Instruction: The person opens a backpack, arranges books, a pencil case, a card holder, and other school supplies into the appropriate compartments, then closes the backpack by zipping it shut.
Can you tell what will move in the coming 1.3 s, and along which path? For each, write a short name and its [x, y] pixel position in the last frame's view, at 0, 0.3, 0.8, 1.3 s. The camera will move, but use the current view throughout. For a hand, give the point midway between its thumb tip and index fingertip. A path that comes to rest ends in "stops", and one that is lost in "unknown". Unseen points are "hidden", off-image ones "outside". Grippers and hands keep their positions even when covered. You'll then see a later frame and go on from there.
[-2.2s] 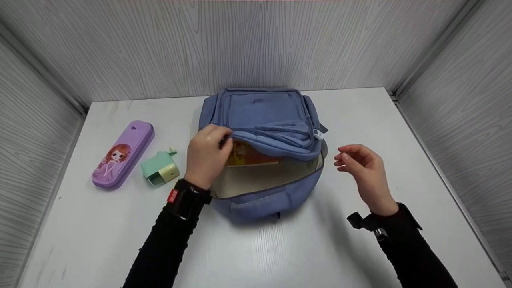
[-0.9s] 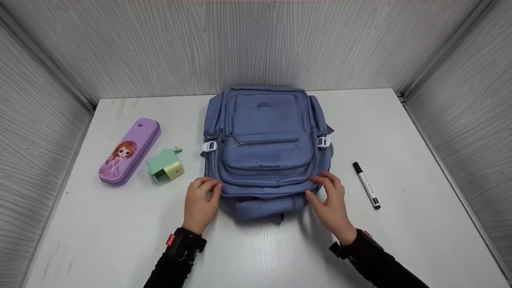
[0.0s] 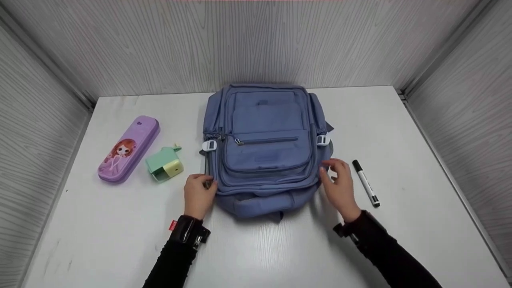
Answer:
left hand: [211, 177] [211, 177] [204, 166] [207, 149]
right hand: [319, 162] [328, 131] [322, 141] [327, 158]

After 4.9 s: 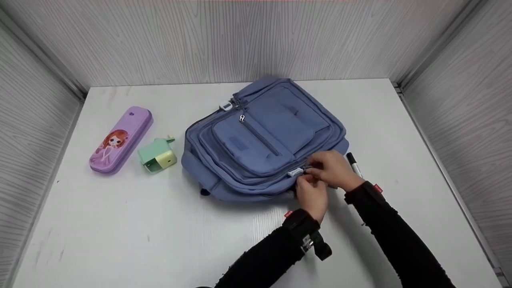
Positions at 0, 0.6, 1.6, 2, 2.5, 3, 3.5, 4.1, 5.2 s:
blue backpack: [264, 140] [265, 140] [268, 138] [268, 138] [271, 137] [272, 137] [272, 137] [272, 137] [282, 147]
left hand: [314, 174] [310, 185] [268, 201] [249, 199] [219, 192] [217, 191] [227, 186] [222, 182] [191, 173]
right hand: [303, 164] [303, 164] [312, 157] [314, 155] [319, 149] [323, 146] [259, 177] [262, 177] [304, 185]

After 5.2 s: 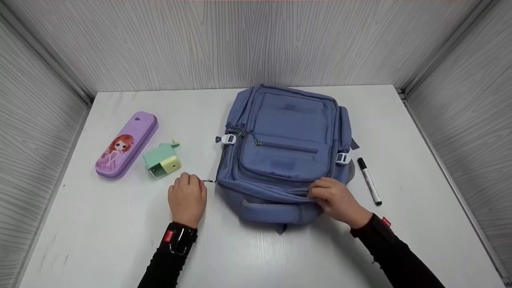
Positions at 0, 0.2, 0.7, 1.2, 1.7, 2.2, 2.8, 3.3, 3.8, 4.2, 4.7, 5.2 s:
blue backpack: [286, 154] [287, 153] [282, 150] [267, 144] [265, 145] [265, 145] [265, 144] [265, 144] [264, 144] [265, 144] [265, 144] [262, 139]
left hand: [195, 178] [199, 183] [227, 211] [256, 223] [247, 216] [236, 204] [204, 172] [202, 169] [203, 163] [209, 140] [212, 146] [223, 165]
right hand: [307, 192] [313, 189] [329, 166] [329, 148] [286, 186] [276, 197] [277, 199] [276, 200] [281, 197] [274, 205] [280, 200] [311, 180]

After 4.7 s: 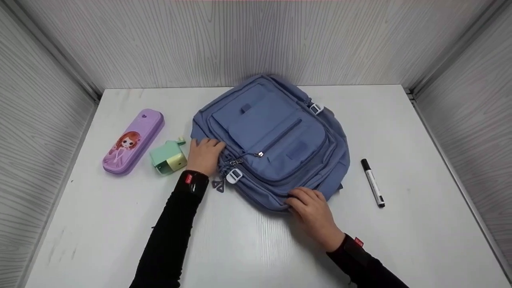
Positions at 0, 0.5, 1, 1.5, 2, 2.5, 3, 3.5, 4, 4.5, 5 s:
left hand: [217, 145] [228, 164] [245, 172] [248, 173] [247, 172] [248, 173] [248, 172] [247, 173] [243, 172] [225, 159] [280, 184]
right hand: [285, 200] [316, 181] [333, 159] [312, 162] [265, 179] [275, 176] [293, 173] [325, 166] [339, 165] [320, 190] [310, 196]

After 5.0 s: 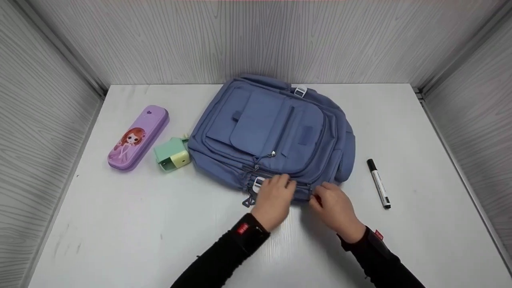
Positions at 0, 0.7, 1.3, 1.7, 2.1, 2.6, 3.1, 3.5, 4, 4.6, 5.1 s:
blue backpack: [272, 138] [271, 139] [270, 143] [272, 145] [276, 144] [277, 144] [276, 143] [276, 144] [277, 147] stops
left hand: [283, 183] [295, 181] [286, 188] [273, 187] [249, 178] [259, 176] [302, 174] [302, 179] [295, 188] [284, 194] [274, 194]
right hand: [313, 196] [333, 179] [347, 162] [354, 156] [354, 158] [348, 166] [344, 171] [346, 168] [345, 159] [340, 142] [334, 122]

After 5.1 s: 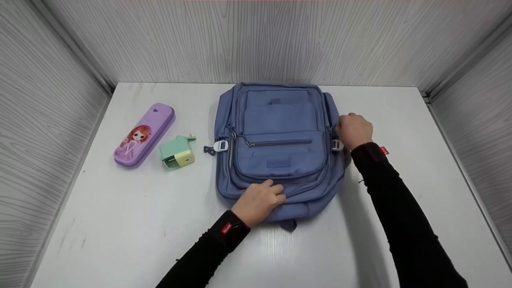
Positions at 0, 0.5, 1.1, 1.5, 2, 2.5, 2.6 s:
left hand: [276, 195] [268, 191] [258, 187] [250, 189] [231, 180] [170, 148] [168, 149]
right hand: [339, 125] [328, 123] [302, 184] [300, 186] [303, 175] [312, 144] [313, 135]

